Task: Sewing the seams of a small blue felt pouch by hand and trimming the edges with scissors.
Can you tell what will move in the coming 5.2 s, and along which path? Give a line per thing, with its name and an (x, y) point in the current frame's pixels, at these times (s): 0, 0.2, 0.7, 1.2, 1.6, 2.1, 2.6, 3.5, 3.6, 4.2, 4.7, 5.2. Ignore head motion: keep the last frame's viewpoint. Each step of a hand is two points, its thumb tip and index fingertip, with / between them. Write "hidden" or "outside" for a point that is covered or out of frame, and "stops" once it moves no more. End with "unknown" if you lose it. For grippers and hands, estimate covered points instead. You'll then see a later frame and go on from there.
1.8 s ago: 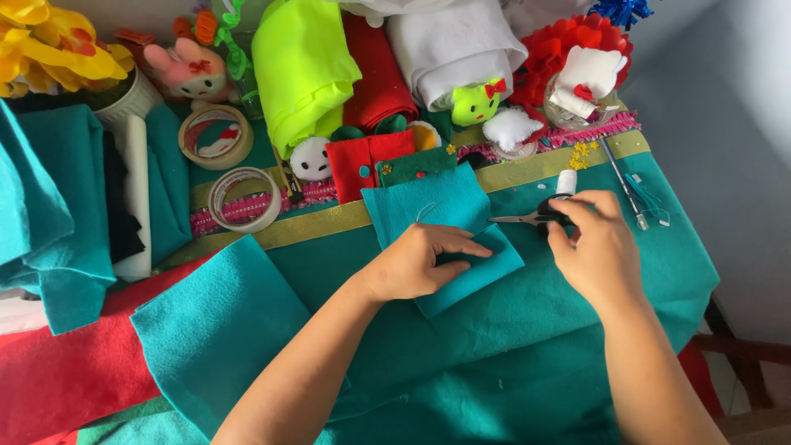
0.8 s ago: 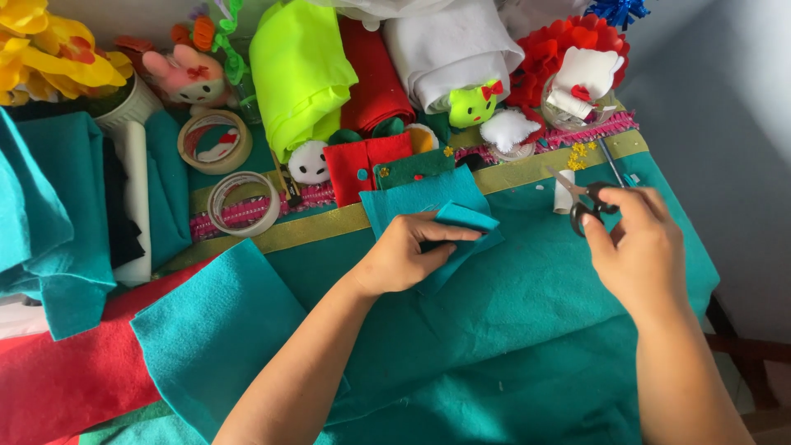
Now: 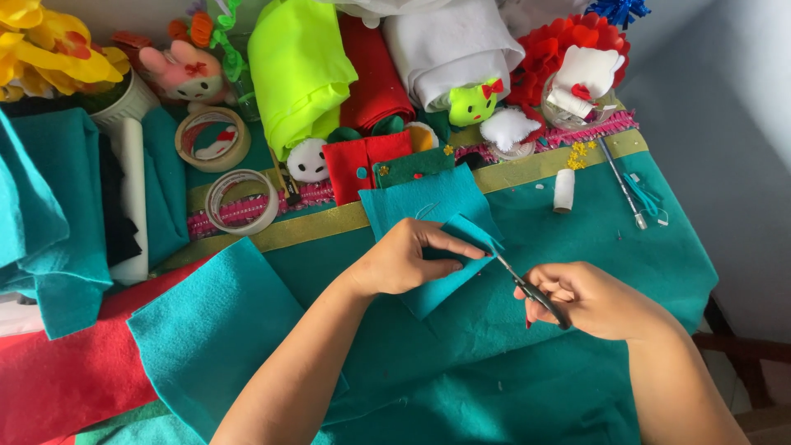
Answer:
small blue felt pouch: (447, 269) (446, 273) (444, 277) (440, 264) (444, 192) (401, 195) (406, 196) (405, 202) (405, 203) (405, 213) stops
black-handled scissors: (529, 289) (527, 292) (520, 294) (523, 287) (511, 254) (467, 270) (471, 266) (474, 267) (474, 268) stops
left hand: (463, 268)/(484, 252) (462, 271)/(485, 254) (462, 272)/(486, 254) (454, 252)/(460, 203) (407, 263)/(440, 178) (420, 195)/(401, 165) (435, 209)/(415, 173) (470, 221)/(454, 198) (473, 219)/(457, 197) (477, 226)/(457, 211) stops
right hand: (526, 311)/(523, 312) (527, 311)/(514, 309) (510, 314)/(535, 319) (516, 300)/(528, 319) (502, 268)/(514, 291) (451, 293)/(457, 271) (457, 285)/(458, 272) (456, 277)/(463, 275) (453, 280)/(461, 276) (452, 294)/(464, 277) (453, 286)/(463, 279) (450, 286)/(467, 284)

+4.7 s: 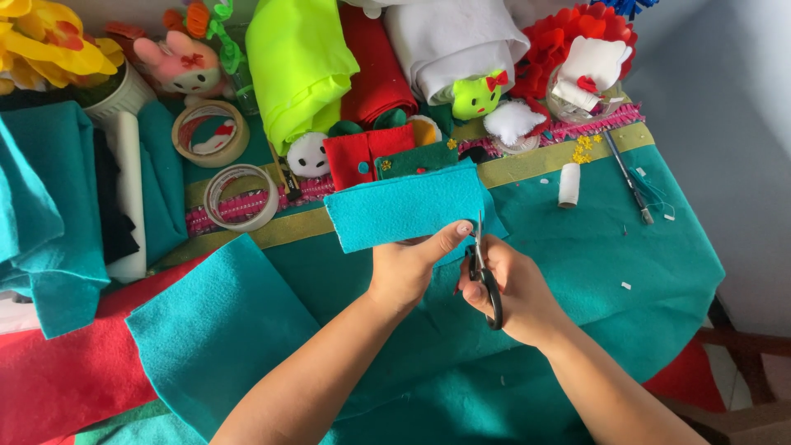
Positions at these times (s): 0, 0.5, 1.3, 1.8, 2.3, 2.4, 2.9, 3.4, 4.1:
small blue felt pouch: (405, 209) (403, 207) (403, 216) (403, 212) (408, 215) (408, 213) (409, 213) (411, 215) (421, 218)
left hand: (482, 220)/(461, 207) (483, 217)/(462, 206) (488, 217)/(466, 208) (491, 214)/(469, 206) (493, 213)/(470, 206) (490, 214)/(469, 209) (490, 218)/(470, 210) (491, 226)/(471, 208) (492, 241)/(475, 214)
right hand: (454, 284)/(464, 276) (451, 283)/(469, 281) (457, 284)/(472, 281) (453, 287)/(475, 285) (459, 285)/(474, 282) (457, 282)/(474, 284) (456, 287)/(479, 284) (459, 286)/(478, 285) (464, 284)/(487, 282)

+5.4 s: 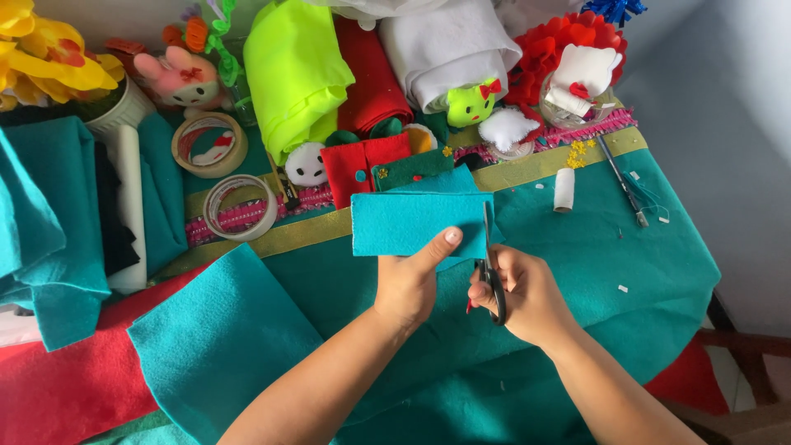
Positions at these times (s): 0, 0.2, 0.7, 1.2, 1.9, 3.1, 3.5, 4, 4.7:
small blue felt pouch: (419, 225) (417, 227) (422, 228) (425, 231) (421, 230) (424, 232) (423, 232) (383, 206) (398, 204)
black-handled scissors: (491, 265) (490, 266) (493, 267) (499, 271) (492, 267) (495, 265) (494, 261) (510, 259) (484, 305)
left hand: (465, 232)/(439, 193) (462, 230)/(439, 194) (469, 232)/(448, 200) (472, 237)/(454, 204) (468, 234)/(450, 201) (472, 234)/(463, 210) (470, 232)/(457, 207) (427, 200)/(401, 173) (437, 200)/(417, 175)
right hand: (463, 286)/(483, 289) (464, 289)/(482, 290) (464, 285)/(473, 288) (473, 281)/(469, 290) (463, 288)/(471, 294) (464, 287)/(472, 294) (462, 285)/(481, 291) (496, 289)/(517, 241) (499, 243)/(497, 231)

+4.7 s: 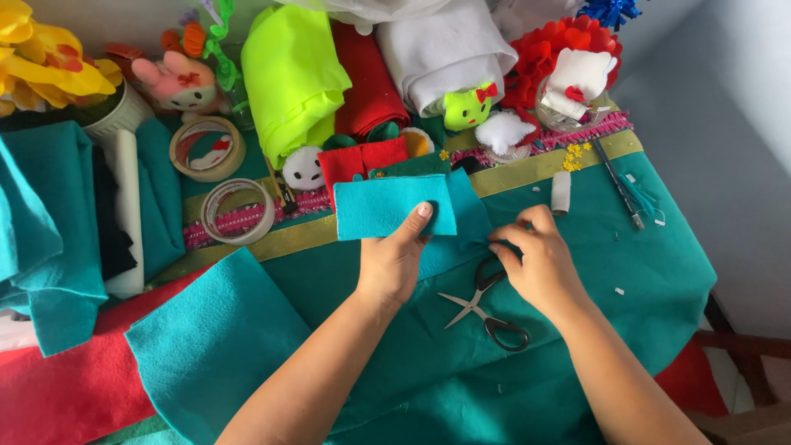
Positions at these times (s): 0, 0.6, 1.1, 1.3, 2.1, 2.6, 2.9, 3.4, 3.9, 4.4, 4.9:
small blue felt pouch: (394, 208) (409, 218) (455, 257) (465, 273) (443, 247) (437, 255) (434, 255) (435, 248) (430, 248) (431, 261) (428, 266)
black-handled scissors: (482, 309) (482, 309) (482, 309) (482, 309) (482, 309) (482, 309) (482, 309) (482, 309) (482, 309) (496, 311) (533, 298)
thin blue felt strip: (497, 239) (602, 224) stops
left hand: (433, 204)/(413, 179) (442, 220)/(432, 191) (371, 225)/(444, 184) (494, 259)/(474, 277) (436, 206)/(436, 200) (435, 207)/(435, 207) (434, 205)/(434, 206) (449, 229)/(430, 175) (447, 225)/(428, 195) (445, 242)/(461, 239) (448, 252)/(463, 252)
right hand: (495, 246)/(493, 234) (545, 233)/(547, 247) (499, 261)/(514, 269) (495, 266)/(500, 264) (464, 203)/(463, 200) (457, 210)/(460, 211) (462, 208)/(463, 220) (465, 204)/(470, 221) (497, 311)/(495, 281) (511, 328)/(516, 310) (550, 325)/(540, 318)

